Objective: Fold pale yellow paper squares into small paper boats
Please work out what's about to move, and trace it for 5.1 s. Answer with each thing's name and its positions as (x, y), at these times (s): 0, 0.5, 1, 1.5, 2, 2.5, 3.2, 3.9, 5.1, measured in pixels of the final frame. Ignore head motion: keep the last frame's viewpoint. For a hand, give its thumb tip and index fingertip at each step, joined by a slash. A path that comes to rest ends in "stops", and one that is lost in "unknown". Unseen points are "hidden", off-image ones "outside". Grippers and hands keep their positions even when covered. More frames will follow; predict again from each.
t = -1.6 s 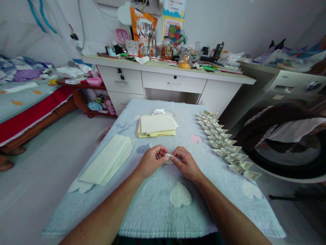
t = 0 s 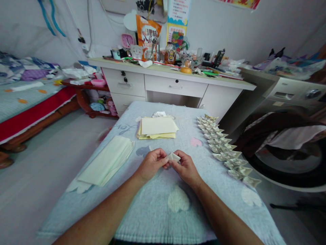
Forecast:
small folded pale yellow paper: (173, 158) (170, 163) (170, 167) (169, 168) (169, 167) (169, 164) stops
left hand: (170, 159)/(166, 160) (168, 162)/(171, 163) (166, 167)/(168, 168) (167, 169)/(167, 169) (167, 168)/(167, 170) (167, 167)/(166, 169) (166, 166)/(164, 168) (166, 165)/(164, 168) (163, 163)/(161, 166)
right hand: (169, 161)/(171, 162) (174, 164)/(171, 162) (174, 168)/(170, 168) (172, 169)/(169, 168) (171, 168)/(169, 169) (172, 166)/(172, 167) (175, 166)/(174, 166) (178, 162)/(176, 163) (170, 161)/(174, 164)

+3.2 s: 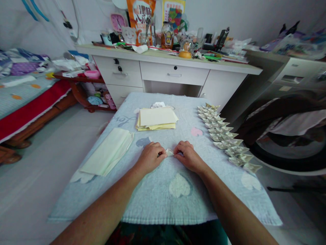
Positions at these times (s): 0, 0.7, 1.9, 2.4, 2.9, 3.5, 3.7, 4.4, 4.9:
right hand: (175, 155)/(175, 155) (178, 152)/(177, 152) (171, 151)/(175, 154) (171, 151)/(175, 154) (171, 151)/(175, 153) (174, 151)/(175, 153) (172, 152)/(174, 151) (168, 153)/(173, 150) (169, 153)/(174, 150)

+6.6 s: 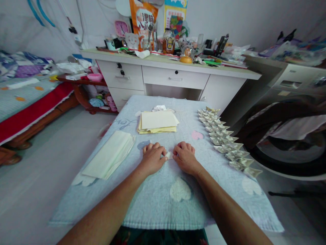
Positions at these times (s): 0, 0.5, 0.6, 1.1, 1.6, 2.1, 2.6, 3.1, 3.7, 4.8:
left hand: (166, 158)/(165, 156) (166, 158)/(166, 154) (167, 158)/(166, 155) (168, 154)/(169, 146) (168, 155)/(171, 152) (170, 152)/(169, 154) (171, 153)/(171, 153) (174, 155)/(171, 156) (173, 155)/(170, 152) (170, 156)/(169, 153)
right hand: (175, 156)/(175, 155) (175, 154)/(174, 154) (175, 154)/(174, 155) (174, 155)/(174, 155) (175, 152)/(176, 158) (173, 155)/(174, 156) (172, 156)/(174, 158) (172, 158)/(177, 161) (174, 155)/(176, 160) (172, 155)/(174, 158)

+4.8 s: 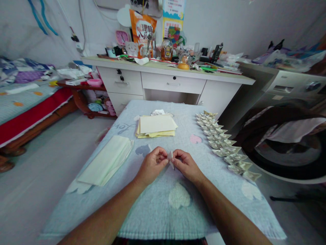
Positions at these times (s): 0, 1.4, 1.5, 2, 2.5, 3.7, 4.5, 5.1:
left hand: (168, 160)/(167, 158) (170, 160)/(168, 155) (169, 159)/(167, 155) (170, 161)/(165, 150) (172, 163)/(169, 155) (172, 162)/(170, 166) (173, 163)/(172, 163) (167, 157)/(168, 158)

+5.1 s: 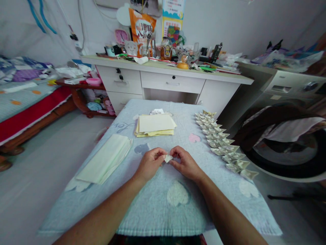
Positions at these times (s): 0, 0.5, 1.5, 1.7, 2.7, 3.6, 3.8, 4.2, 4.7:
left hand: (166, 156)/(167, 157) (166, 163)/(169, 161) (166, 162)/(166, 165) (165, 161)/(165, 163) (165, 160)/(164, 163) (164, 158)/(163, 161) (163, 160)/(162, 160) (163, 158)/(163, 161) (164, 163)/(164, 160)
right hand: (171, 162)/(170, 157) (171, 162)/(169, 161) (168, 164)/(167, 163) (167, 162)/(166, 162) (169, 160)/(169, 162) (167, 158)/(170, 160) (167, 158)/(170, 160) (168, 157)/(170, 160) (168, 162)/(164, 159)

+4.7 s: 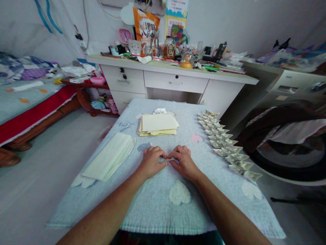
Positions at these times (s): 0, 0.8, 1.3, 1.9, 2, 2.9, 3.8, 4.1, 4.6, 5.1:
left hand: (167, 163)/(167, 159) (167, 160)/(166, 161) (167, 160)/(166, 161) (167, 158)/(166, 161) (167, 158)/(166, 161) (167, 159)/(165, 158) (171, 159)/(172, 160) (169, 156)/(170, 157) (170, 156)/(170, 159) (170, 158)/(170, 160)
right hand: (170, 161)/(167, 159) (169, 159)/(167, 160) (169, 160)/(167, 160) (173, 158)/(173, 159) (173, 157)/(173, 159) (173, 158)/(173, 156) (170, 160)/(173, 160) (172, 159)/(173, 162) (173, 156)/(176, 163) (170, 162)/(172, 163)

